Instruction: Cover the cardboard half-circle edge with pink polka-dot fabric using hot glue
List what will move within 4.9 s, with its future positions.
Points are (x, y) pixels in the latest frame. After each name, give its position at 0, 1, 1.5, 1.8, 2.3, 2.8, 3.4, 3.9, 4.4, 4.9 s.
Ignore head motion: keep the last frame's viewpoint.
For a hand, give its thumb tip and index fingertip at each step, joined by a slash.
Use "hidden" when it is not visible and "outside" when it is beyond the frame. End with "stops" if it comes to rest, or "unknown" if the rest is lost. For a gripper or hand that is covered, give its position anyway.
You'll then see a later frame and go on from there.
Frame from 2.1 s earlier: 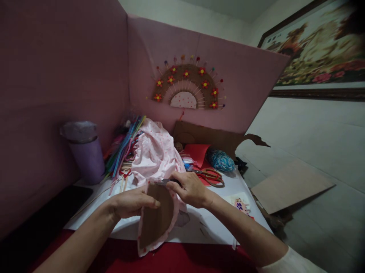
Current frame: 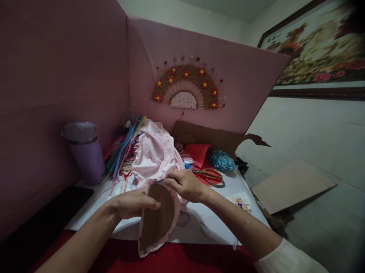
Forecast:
right hand: (164, 181)/(167, 186) (166, 179)/(177, 188) (169, 178)/(177, 190) (168, 180)/(178, 190) (166, 181)/(171, 189) (166, 183)/(171, 189) (164, 182)/(171, 188) (163, 182)/(169, 188) (164, 183)/(172, 189) (166, 184)/(173, 189)

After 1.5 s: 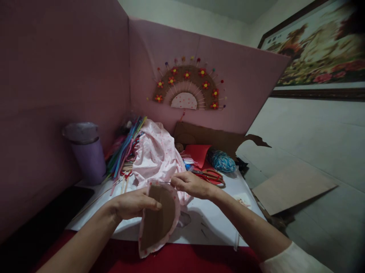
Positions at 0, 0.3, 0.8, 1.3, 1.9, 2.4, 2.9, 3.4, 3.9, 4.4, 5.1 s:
small black thread snips: (168, 183) (168, 183) (166, 181) (165, 183) (164, 182) (162, 182) (163, 183) (165, 183) (164, 184) (171, 184) (177, 178)
right hand: (170, 179)/(178, 191) (169, 181)/(179, 190) (167, 182)/(172, 189) (167, 183)/(171, 189) (165, 182)/(171, 188) (164, 182)/(170, 188) (165, 183)/(173, 190) (167, 184)/(174, 190) (167, 182)/(175, 191) (168, 191)/(164, 190) (176, 174)/(179, 185)

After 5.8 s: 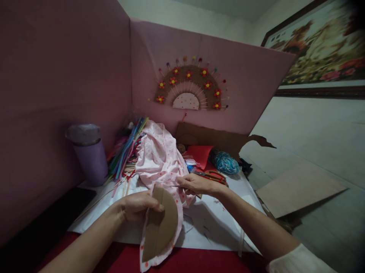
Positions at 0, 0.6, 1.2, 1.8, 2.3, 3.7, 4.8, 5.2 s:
small black thread snips: (176, 186) (172, 187) (166, 186) (164, 186) (166, 186) (168, 180) (166, 186) (163, 185)
left hand: (162, 212)/(170, 207) (163, 214)/(170, 208) (162, 216)/(170, 209) (163, 215)/(170, 209) (163, 216)/(169, 209) (163, 218)/(170, 211) (163, 222)/(172, 213) (164, 222)/(172, 212)
right hand: (176, 178)/(182, 193) (172, 179)/(178, 191) (164, 182)/(175, 190) (164, 184)/(174, 191) (166, 183)/(177, 192) (167, 179)/(172, 189) (165, 181)/(173, 192) (161, 183)/(169, 191)

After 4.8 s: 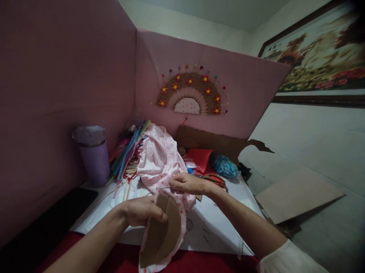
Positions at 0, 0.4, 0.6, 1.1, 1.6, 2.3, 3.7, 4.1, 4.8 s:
small black thread snips: (168, 187) (165, 187) (164, 186) (168, 187) (171, 185) (171, 186) (166, 188) (167, 185) (162, 181)
right hand: (167, 182)/(175, 194) (163, 184)/(170, 193) (164, 183)/(170, 192) (167, 182)/(171, 194) (170, 182)/(173, 192) (171, 184)/(174, 193) (168, 187)/(174, 196) (168, 182)/(171, 192) (160, 179)/(168, 186)

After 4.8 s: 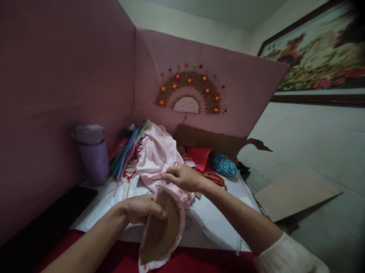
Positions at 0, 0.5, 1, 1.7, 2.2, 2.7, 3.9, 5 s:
brown cardboard half-circle: (161, 228) (161, 228) (161, 228) (161, 228) (163, 226) (166, 201) (159, 176) (175, 208)
pink polka-dot fabric half-circle: (182, 228) (182, 228) (182, 228) (182, 228) (182, 226) (184, 200) (165, 158) (192, 210)
small black thread snips: (161, 179) (159, 183) (161, 184) (169, 178) (175, 166) (192, 173) (199, 187) (200, 188)
left hand: (164, 219)/(172, 213) (165, 220)/(171, 213) (164, 220)/(172, 211) (163, 220)/(171, 209) (164, 214)/(172, 209) (164, 189)/(170, 184) (154, 171)/(156, 158) (173, 197)/(179, 191)
right hand: (159, 177)/(167, 185) (159, 181)/(165, 185) (160, 182)/(168, 186) (162, 185)/(164, 184) (168, 169)/(175, 176) (186, 173)/(186, 182) (192, 184)/(184, 193) (188, 189)/(186, 183)

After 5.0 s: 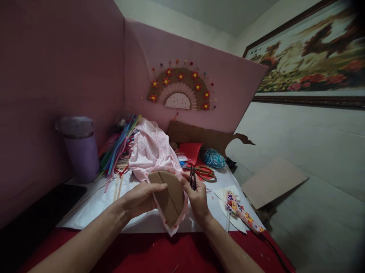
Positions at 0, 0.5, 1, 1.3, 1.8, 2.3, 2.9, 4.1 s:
brown cardboard half-circle: (169, 197) (167, 202) (156, 171) (160, 171) (173, 183) (169, 199) (168, 187) (196, 174)
pink polka-dot fabric half-circle: (185, 197) (178, 224) (160, 155) (163, 154) (170, 166) (156, 181) (156, 204) (159, 180)
small black thread snips: (193, 177) (185, 198) (188, 177) (191, 179) (206, 173) (199, 177) (193, 179) (210, 173)
left hand: (167, 186)/(173, 181) (168, 191)/(175, 185) (151, 167)/(154, 156) (157, 167)/(161, 159) (163, 173)/(169, 166) (172, 186)/(179, 182) (169, 179)/(171, 175) (154, 169)/(158, 163)
right hand: (182, 178)/(180, 175) (178, 194)/(172, 187) (183, 178)/(178, 185) (177, 182)/(180, 180) (193, 175)/(192, 171) (188, 180)/(186, 176) (184, 177)/(185, 181) (205, 169)/(205, 172)

